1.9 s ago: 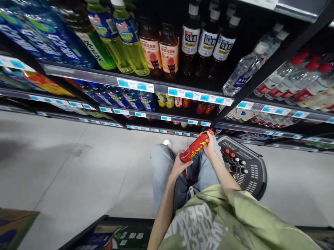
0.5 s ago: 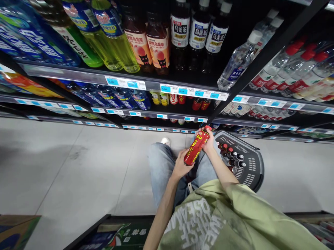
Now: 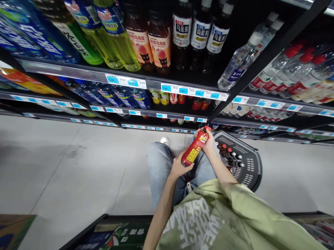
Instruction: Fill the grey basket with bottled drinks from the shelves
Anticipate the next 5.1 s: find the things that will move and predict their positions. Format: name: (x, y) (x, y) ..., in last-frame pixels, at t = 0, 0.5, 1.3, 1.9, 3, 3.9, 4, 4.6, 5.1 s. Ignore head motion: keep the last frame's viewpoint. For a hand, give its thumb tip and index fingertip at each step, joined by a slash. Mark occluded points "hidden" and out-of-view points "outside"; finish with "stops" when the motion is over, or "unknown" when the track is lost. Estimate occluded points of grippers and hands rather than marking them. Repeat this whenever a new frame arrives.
red bottle with yellow lettering: (196, 147) (194, 146) (193, 146) (193, 147) (194, 146) (192, 144) (192, 144) (191, 144) (212, 149)
left hand: (192, 164)/(188, 151) (185, 157)/(186, 149) (188, 159)/(184, 149) (187, 156)/(189, 156) (190, 159)/(184, 152) (189, 157)/(179, 148) (188, 156)/(179, 148) (178, 149)/(184, 153) (187, 153)/(192, 152)
right hand: (206, 128)/(203, 130) (206, 129)/(206, 131) (204, 127)/(203, 130) (211, 126)/(204, 129) (212, 125)/(205, 129) (210, 125)/(204, 129) (210, 125)/(204, 129) (205, 127)/(201, 130) (224, 143)/(228, 142)

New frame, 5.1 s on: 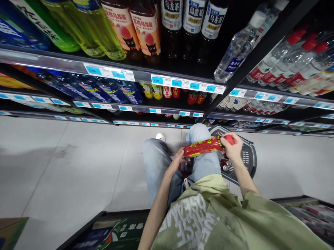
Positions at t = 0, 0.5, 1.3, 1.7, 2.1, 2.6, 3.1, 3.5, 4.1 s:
red bottle with yellow lettering: (208, 146) (219, 146) (224, 147) (222, 148) (224, 147) (223, 150) stops
left hand: (182, 150)/(188, 149) (190, 156)/(190, 154) (191, 159)/(190, 159) (191, 161)/(191, 160) (190, 163)/(189, 161) (190, 162)/(189, 159) (187, 160)/(186, 156) (185, 160)/(185, 156) (183, 160)/(183, 155)

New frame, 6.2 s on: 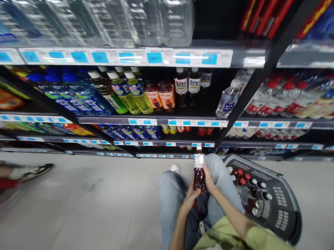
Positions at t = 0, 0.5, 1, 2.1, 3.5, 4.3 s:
oolong tea bottle with blue and white label: (199, 169) (199, 171) (198, 171) (200, 170) (203, 176) (203, 177)
left hand: (200, 190)/(200, 177) (198, 187)/(200, 178) (202, 188)/(196, 175) (205, 190)/(194, 175) (206, 194)/(197, 178) (201, 188)/(198, 179)
right hand: (202, 166)/(196, 168) (202, 166)/(196, 169) (203, 166)/(200, 169) (207, 163)/(200, 165) (211, 161)/(204, 161) (212, 161)/(206, 162)

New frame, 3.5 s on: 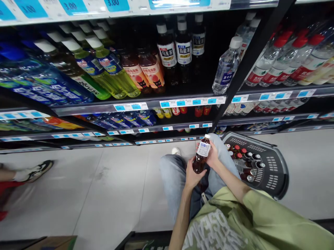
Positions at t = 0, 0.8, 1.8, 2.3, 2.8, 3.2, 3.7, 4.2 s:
oolong tea bottle with blue and white label: (201, 155) (201, 156) (202, 159) (201, 157) (203, 161) (202, 159) (209, 159) (256, 152)
left hand: (205, 170)/(196, 157) (200, 165)/(197, 158) (198, 164)/(198, 159) (202, 167)/(196, 159) (200, 167)/(198, 162) (199, 166)/(199, 162) (197, 164)/(199, 160) (198, 161)/(201, 160)

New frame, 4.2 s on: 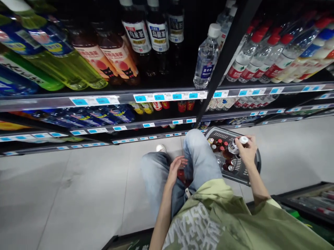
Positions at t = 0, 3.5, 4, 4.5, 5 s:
oolong tea bottle with black, red and white label: (139, 39) (137, 34) (149, 62) (174, 120) (177, 153)
left hand: (181, 159)/(184, 157) (184, 167)/(187, 164) unknown
right hand: (237, 139)/(238, 138) (123, 32)/(116, 3) (137, 72)/(138, 55) (173, 114)/(181, 100) (179, 139)/(181, 140)

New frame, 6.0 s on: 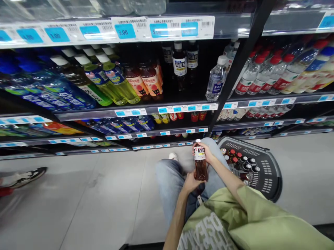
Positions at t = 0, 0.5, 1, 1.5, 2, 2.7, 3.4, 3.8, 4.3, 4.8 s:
oolong tea bottle with black, red and white label: (200, 161) (197, 159) (197, 160) (195, 159) (196, 160) (195, 159) (196, 162) (194, 162) (200, 164) (240, 151)
left hand: (207, 182)/(202, 172) (200, 174)/(191, 159) (196, 171)/(196, 162) (196, 171)/(190, 160) (196, 173)/(192, 162) (195, 172)/(190, 160) (193, 172)/(196, 163) (185, 166)/(197, 171) (186, 163)/(195, 167) (183, 161)/(189, 163)
right hand: (197, 143)/(195, 145) (197, 141)/(195, 144) (200, 140)/(198, 143) (198, 140)/(196, 144) (199, 142)/(197, 144) (195, 142)/(195, 146) (197, 143)/(197, 146) (197, 142)/(196, 146) (209, 149)/(212, 151) (255, 149)/(259, 156)

